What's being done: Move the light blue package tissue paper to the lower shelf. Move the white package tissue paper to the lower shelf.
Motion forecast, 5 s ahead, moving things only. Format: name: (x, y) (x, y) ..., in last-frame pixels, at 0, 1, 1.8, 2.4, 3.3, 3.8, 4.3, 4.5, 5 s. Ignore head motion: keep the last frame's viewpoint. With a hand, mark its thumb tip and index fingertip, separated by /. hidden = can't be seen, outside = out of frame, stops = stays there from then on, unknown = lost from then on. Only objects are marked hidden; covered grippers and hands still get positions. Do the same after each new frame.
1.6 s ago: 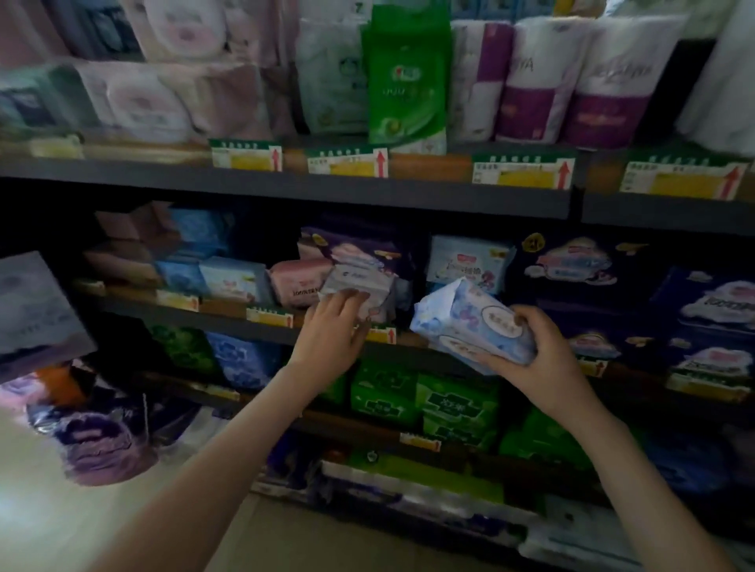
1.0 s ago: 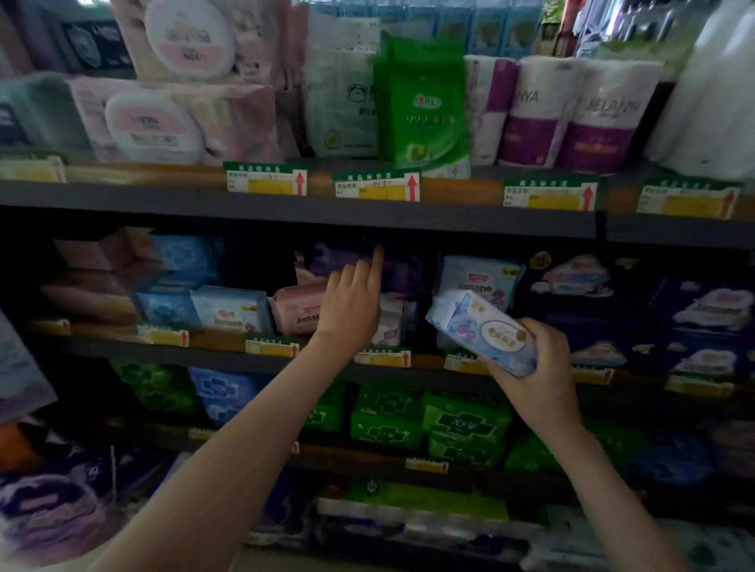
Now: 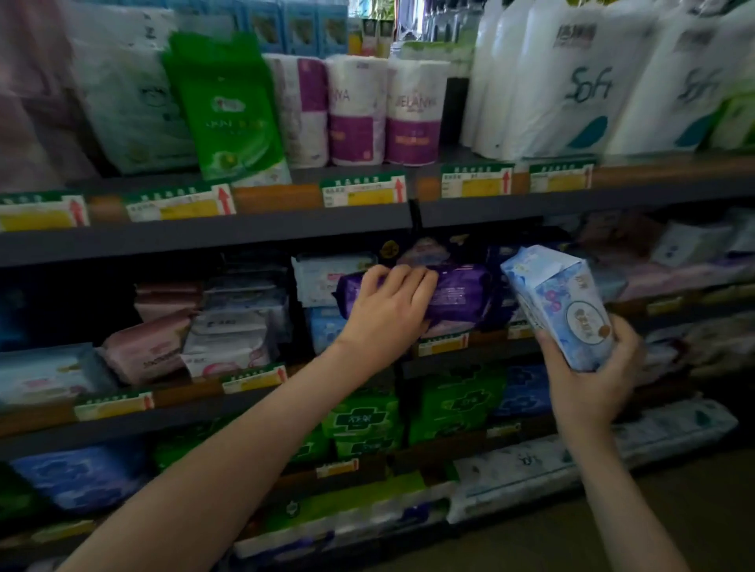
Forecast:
light blue floral pack with oval label: (562, 307) (516, 310) (344, 328) (335, 303) (232, 340) (234, 343) (234, 343) hidden hidden
large dark purple pack: (419, 296) (436, 275) stops
white ABC pack with pink circle: (226, 346) (226, 346) (226, 346) (219, 345) outside (288, 433) (629, 369) (686, 345) (736, 290)
left hand: (417, 323)/(416, 275) (410, 316)/(429, 264) (240, 361)/(223, 307) (229, 378)/(213, 318) (31, 433)/(55, 417) (308, 414)/(310, 382) (616, 370)/(559, 330) (665, 338)/(613, 306) (705, 270)/(683, 266)
right hand: (541, 334)/(599, 315) (511, 339)/(550, 307) (330, 360)/(357, 314) (321, 339)/(352, 296) (227, 346)/(231, 306) (313, 415)/(315, 366) (645, 364)/(630, 338) (695, 343)/(731, 297) (708, 319)/(737, 267)

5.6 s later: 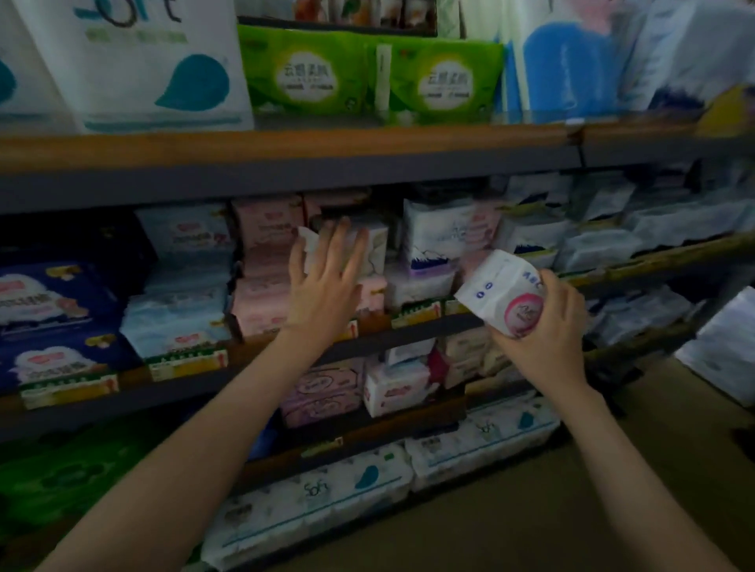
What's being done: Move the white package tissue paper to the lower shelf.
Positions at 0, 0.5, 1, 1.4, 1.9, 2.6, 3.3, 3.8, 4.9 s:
white ABC pack with pink circle: (505, 294) (536, 286) (550, 265) (548, 257) (542, 264) (591, 234) (589, 233) (497, 228) (461, 227)
pink tissue pack: (481, 224) (481, 224) (481, 224) (481, 224) (481, 224) (496, 214) (519, 253) (466, 278) (445, 275)
left hand: (344, 288)/(353, 235) (426, 269)/(441, 213) (438, 259)/(439, 216) (416, 255)/(422, 214) (420, 244)/(448, 209) (481, 239)/(480, 196) (510, 278)/(508, 247) (464, 298)/(440, 268) (449, 300)/(412, 267)
right hand: (486, 325)/(533, 273) (520, 315)/(567, 263) (534, 291)/(584, 245) (532, 281)/(581, 238) (525, 286)/(576, 243) (584, 248)/(622, 216) (581, 242)/(621, 213) (491, 255)/(520, 200) (469, 244)/(451, 203)

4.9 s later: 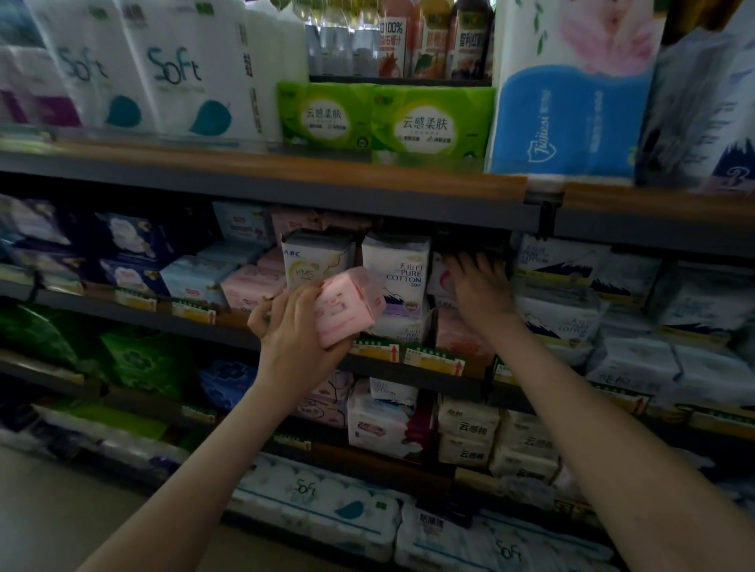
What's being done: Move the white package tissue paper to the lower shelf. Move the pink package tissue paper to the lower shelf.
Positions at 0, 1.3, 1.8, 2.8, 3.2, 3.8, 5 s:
pink tissue pack: (346, 305) outside outside outside outside outside outside
left hand: (350, 333)/(317, 288) outside outside outside outside (6, 220)/(11, 193) outside/(8, 197)
right hand: (459, 300)/(447, 251) outside outside outside outside outside outside

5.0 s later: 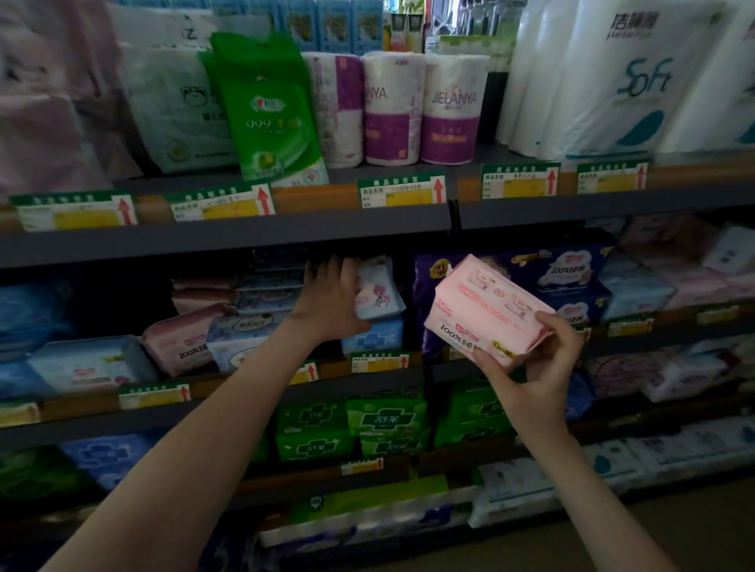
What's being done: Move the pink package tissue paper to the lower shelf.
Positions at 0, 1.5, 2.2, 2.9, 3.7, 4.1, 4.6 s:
pink tissue pack: (487, 315) (250, 296) (250, 296) (265, 296) (284, 310) (364, 313) (371, 311)
pale blue flat tissue pack: (368, 290) (61, 347) (83, 347) (82, 335) stops
bright blue tissue pack: (375, 336) (375, 336) (375, 336) (361, 325) (371, 299) (476, 303) (413, 333)
left hand: (370, 323)/(352, 263) (36, 368)/outside (72, 370)/(79, 326) (258, 326)/(235, 269) (262, 330)/(241, 282) (349, 339)/(341, 285) (385, 338)/(382, 283)
right hand: (476, 353)/(527, 312) (90, 355)/(93, 310) (90, 341)/(105, 310) (347, 344)/(359, 298) (364, 329)/(386, 278) (448, 318)/(504, 289) (394, 354)/(433, 309)

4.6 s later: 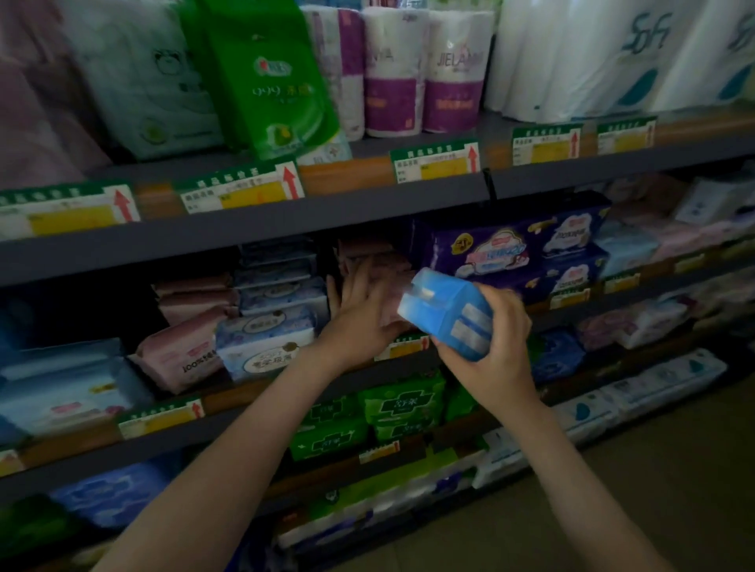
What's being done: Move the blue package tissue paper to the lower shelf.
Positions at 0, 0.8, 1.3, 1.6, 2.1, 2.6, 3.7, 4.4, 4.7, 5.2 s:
bright blue tissue pack: (448, 313) outside outside outside outside hidden hidden hidden hidden hidden
left hand: (413, 321)/(401, 265) outside outside (93, 406)/(74, 362) (166, 338)/(189, 300) (374, 353)/(382, 296) (529, 276)/(551, 224) (704, 278)/(727, 237) (719, 247)/(741, 199) (715, 221)/(723, 181)
right hand: (437, 337)/(473, 286) outside outside (178, 365)/(175, 314) (273, 353)/(267, 314) (500, 290)/(524, 256) (577, 263)/(585, 215) (732, 287)/(754, 240) outside (750, 215)/outside

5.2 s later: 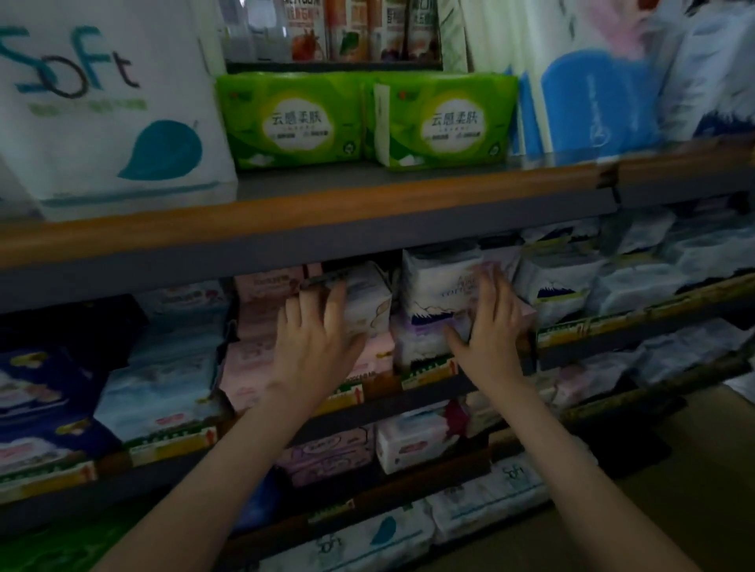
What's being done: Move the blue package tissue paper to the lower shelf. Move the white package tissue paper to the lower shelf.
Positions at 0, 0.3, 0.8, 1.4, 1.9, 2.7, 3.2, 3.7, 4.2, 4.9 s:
white ABC pack with yellow print: (354, 301) (347, 310) (332, 336) (287, 353) (206, 390) (257, 370) (113, 423) (201, 437) (340, 381) (376, 342)
white Pure Cotton pack with purple stripe: (441, 283) (446, 285) (443, 284) (478, 285) (347, 312) (342, 305) (263, 322) (239, 318) (247, 321) (247, 321)
white Pure Cotton pack with yellow stripe: (426, 341) (426, 341) (426, 341) (426, 341) (426, 341) (426, 341) (426, 341) (426, 341) (422, 336) (516, 289)
left hand: (358, 339)/(333, 286) (344, 351)/(314, 284) (325, 384)/(303, 325) (286, 391)/(242, 347) (217, 436)/(144, 403) (278, 411)/(197, 372) (156, 453)/(24, 445) (197, 451)/(144, 429) (345, 382)/(301, 360) (388, 355)/(338, 317)
right hand: (442, 324)/(479, 269) (433, 312)/(484, 253) (435, 304)/(458, 251) (460, 310)/(484, 267) (347, 334)/(360, 283) (348, 325)/(361, 278) (278, 335)/(285, 304) (260, 348)/(284, 298) (428, 356)/(424, 303) (507, 299)/(523, 266)

